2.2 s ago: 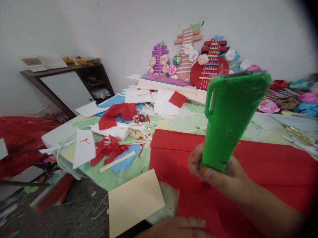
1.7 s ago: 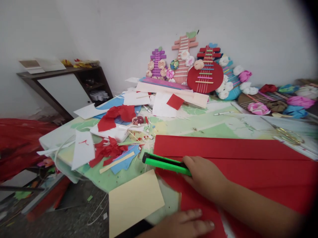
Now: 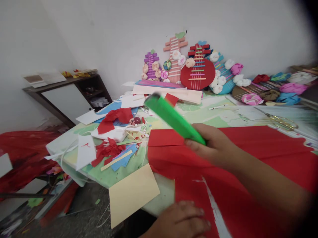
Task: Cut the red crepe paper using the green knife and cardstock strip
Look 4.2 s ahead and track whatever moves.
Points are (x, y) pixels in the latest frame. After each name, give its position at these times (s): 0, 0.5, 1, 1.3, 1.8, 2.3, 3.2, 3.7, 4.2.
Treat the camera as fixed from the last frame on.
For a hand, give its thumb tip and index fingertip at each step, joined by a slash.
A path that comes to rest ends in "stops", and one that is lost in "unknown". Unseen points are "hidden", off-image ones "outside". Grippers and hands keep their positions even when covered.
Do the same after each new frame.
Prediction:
green utility knife: (180, 124) (228, 116) (253, 111) (280, 129) (301, 186) (289, 158) (259, 176) (259, 178) (256, 178)
left hand: outside/(208, 229) (189, 195)/(192, 200) (210, 155)/(212, 135) (213, 152)/(216, 133) (221, 175)/(225, 181) (217, 199)/(214, 184) (189, 221)/(192, 220) (190, 222)/(191, 218) (185, 226)/(191, 217)
right hand: (184, 142)/(189, 145) (224, 124)/(203, 130) (228, 128)/(205, 123) (228, 141)/(206, 129) (224, 179)/(225, 155) (225, 153)/(216, 151) (212, 174)/(210, 172) (209, 180)/(206, 175) (209, 180)/(205, 175)

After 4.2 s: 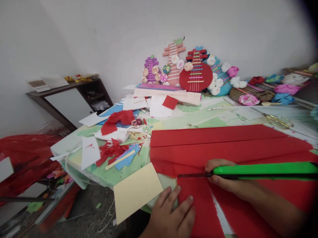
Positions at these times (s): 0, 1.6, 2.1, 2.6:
green utility knife: (253, 171) (307, 188) (290, 208) (238, 184)
left hand: (189, 218)/(194, 211) (238, 188)/(252, 165) (235, 172)/(241, 168) (218, 168)/(224, 170)

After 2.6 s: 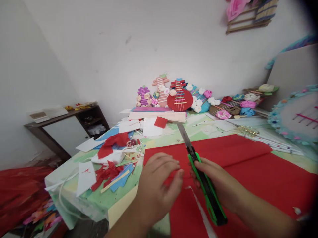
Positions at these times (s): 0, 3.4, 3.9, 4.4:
green utility knife: (205, 183) hidden hidden (216, 214)
right hand: (192, 161)/(191, 166) (196, 187)/(196, 201) (200, 183)/(200, 195) (199, 222)/(198, 178)

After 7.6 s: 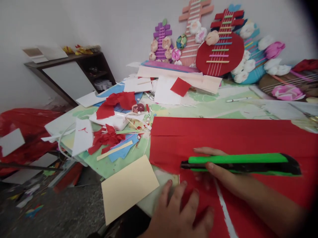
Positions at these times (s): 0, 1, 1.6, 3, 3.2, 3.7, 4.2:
green utility knife: (238, 164) (215, 157) (220, 155) (240, 167) (244, 169) (245, 170) (250, 171)
left hand: (206, 215)/(211, 209) (205, 218)/(214, 215) (210, 221)/(215, 217) (207, 223)/(214, 220) stops
right hand: (204, 163)/(196, 152) (191, 157)/(180, 151) (194, 160)/(184, 152) (197, 175)/(191, 170) (199, 176)/(193, 172) (199, 176)/(192, 171) (201, 177)/(193, 174)

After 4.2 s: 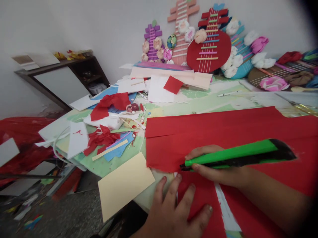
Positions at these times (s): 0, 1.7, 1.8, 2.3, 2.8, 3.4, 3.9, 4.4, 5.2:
green utility knife: (236, 155) hidden (268, 153) (193, 168) (191, 165) (191, 165) (244, 139) (276, 149) outside
large red crepe paper sheet: (231, 138) (231, 138) (231, 138) (231, 138) (231, 138) (231, 138) (231, 138) (246, 194) (247, 183)
small red crepe paper piece: (204, 196) (204, 196) (204, 196) (213, 217) (206, 219) (205, 220) (206, 213) (209, 226) (208, 223)
left hand: (201, 211)/(210, 206) (203, 209)/(210, 208) (204, 209)/(210, 206) (208, 227)/(212, 221) (204, 233)/(200, 215) (200, 233)/(197, 213) (207, 227)/(204, 212) (202, 236)/(203, 233) (200, 234)/(194, 208)

